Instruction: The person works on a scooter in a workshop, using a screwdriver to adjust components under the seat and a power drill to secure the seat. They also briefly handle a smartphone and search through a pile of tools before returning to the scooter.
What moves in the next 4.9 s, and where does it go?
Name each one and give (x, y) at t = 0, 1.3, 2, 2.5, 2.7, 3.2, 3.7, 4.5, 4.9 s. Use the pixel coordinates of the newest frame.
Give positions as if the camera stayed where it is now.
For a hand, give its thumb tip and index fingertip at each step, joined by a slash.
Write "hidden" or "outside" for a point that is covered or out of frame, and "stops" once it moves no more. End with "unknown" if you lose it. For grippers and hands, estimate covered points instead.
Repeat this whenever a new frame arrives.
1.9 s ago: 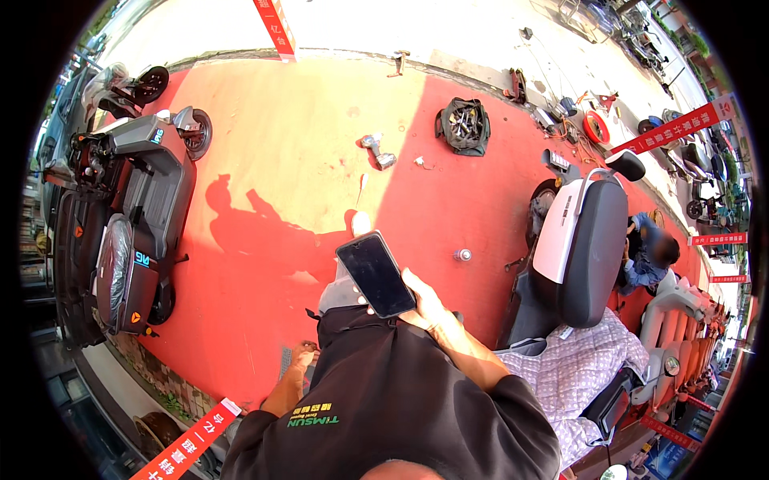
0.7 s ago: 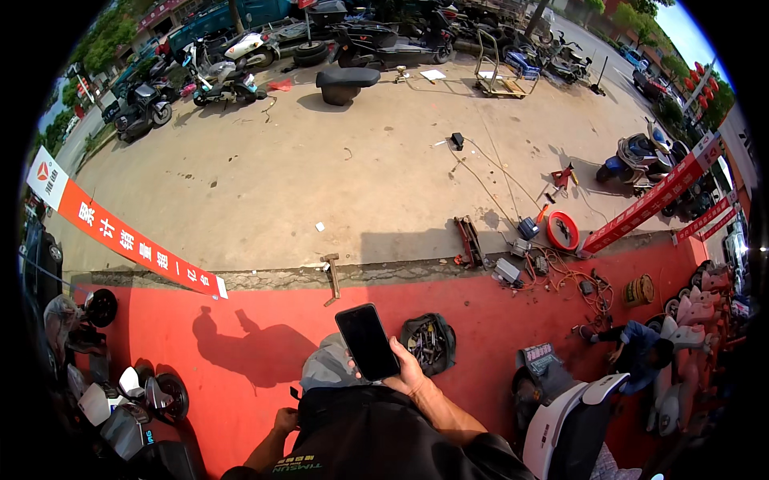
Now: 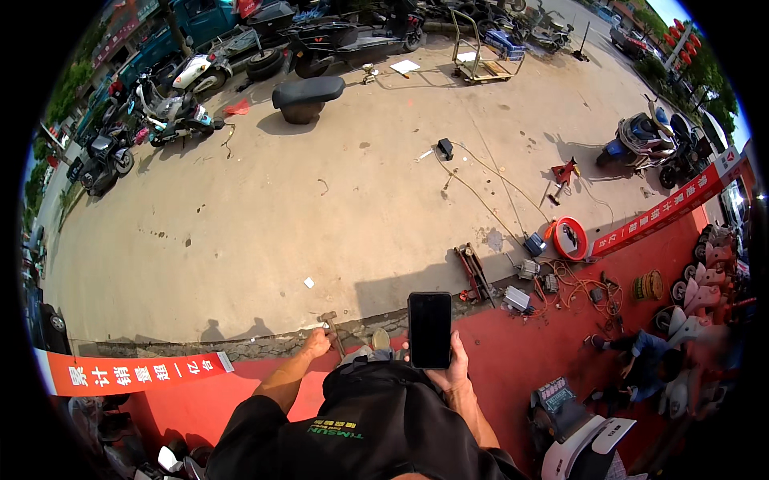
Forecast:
black smartphone: (429, 329) (416, 51) (403, 16) (395, 6) (389, 4) (376, 5) (373, 20) (366, 38) (367, 38)
left hand: (332, 333)/(333, 339) (348, 101)/(353, 103) (359, 91)/(357, 95) (356, 50)/(354, 51) (353, 44)/(350, 44) (343, 41)/(341, 43) (350, 42)/(349, 43) (353, 58)/(351, 60) (353, 57)/(352, 58)
right hand: (460, 329)/(418, 320) (429, 44)/(411, 53) (411, 10)/(397, 17) (403, 1)/(391, 8) outside/(386, 6) (381, 1)/(373, 5) (378, 17)/(372, 22) (371, 35)/(371, 39) (394, 65)/(396, 68)

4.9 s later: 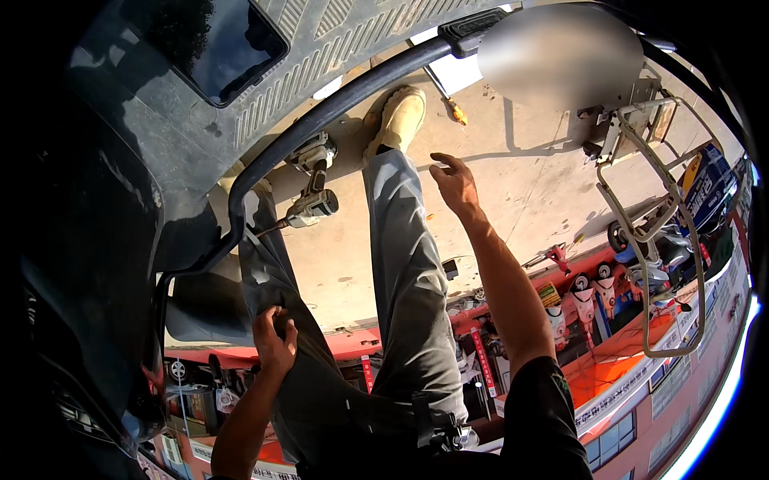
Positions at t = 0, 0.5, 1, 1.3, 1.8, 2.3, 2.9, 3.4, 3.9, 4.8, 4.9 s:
orange-handled screwdriver: (452, 104) (452, 104) (421, 345) outside (100, 445) hidden (42, 307) (60, 200) (55, 204) (60, 178) (60, 176)
left hand: (289, 322)/(277, 308) (286, 317)/(282, 313) (276, 390)/(269, 384) unknown
right hand: (433, 168)/(433, 156) (445, 163)/(441, 151) (421, 374)/(411, 323) outside/(255, 478) unknown

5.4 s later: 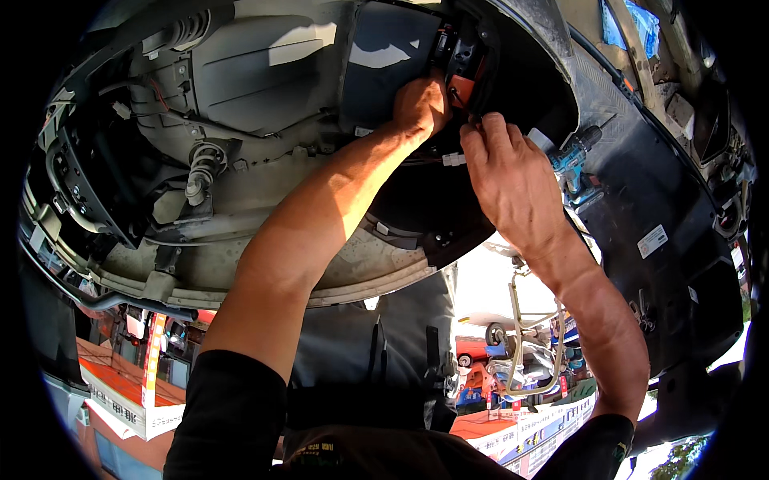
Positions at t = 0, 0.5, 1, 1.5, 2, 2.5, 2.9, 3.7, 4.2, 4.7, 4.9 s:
left hand: (445, 98)/(438, 86) (446, 97)/(440, 95) (444, 100)/(446, 96) (447, 115)/(429, 92) (166, 189)/(162, 164) (169, 185)/(165, 163) (175, 165)/(165, 147) stops
right hand: (477, 154)/(477, 135) (479, 152)/(479, 132) (475, 153)/(474, 132) (474, 157)/(471, 132) (473, 148)/(470, 116) (476, 146)/(476, 128) (473, 131)/(484, 112) (474, 129)/(476, 108) (472, 128)/(481, 119) (474, 138)/(483, 125) (476, 130)/(482, 127)

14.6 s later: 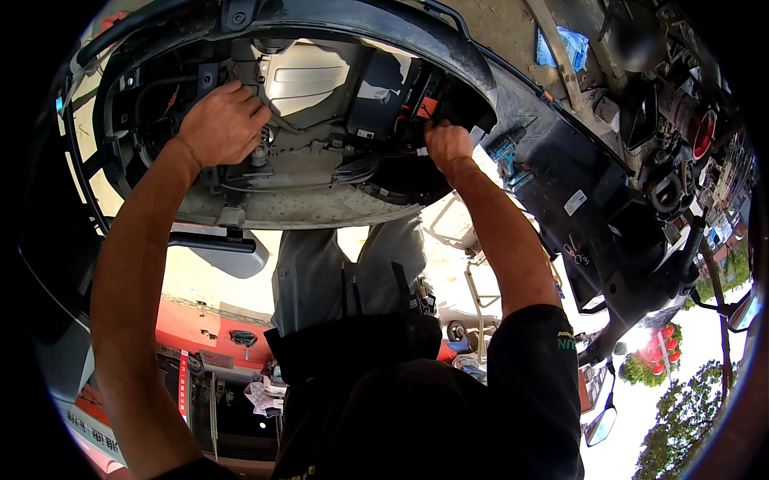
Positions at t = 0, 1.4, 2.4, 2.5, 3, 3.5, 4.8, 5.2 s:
right hand: (433, 137)/(435, 130) (433, 137)/(435, 131) (435, 135)/(436, 132) (436, 129)/(435, 129) (433, 132)/(437, 130) (439, 133)/(440, 129) (439, 129)/(440, 129) (383, 147)/(383, 130)

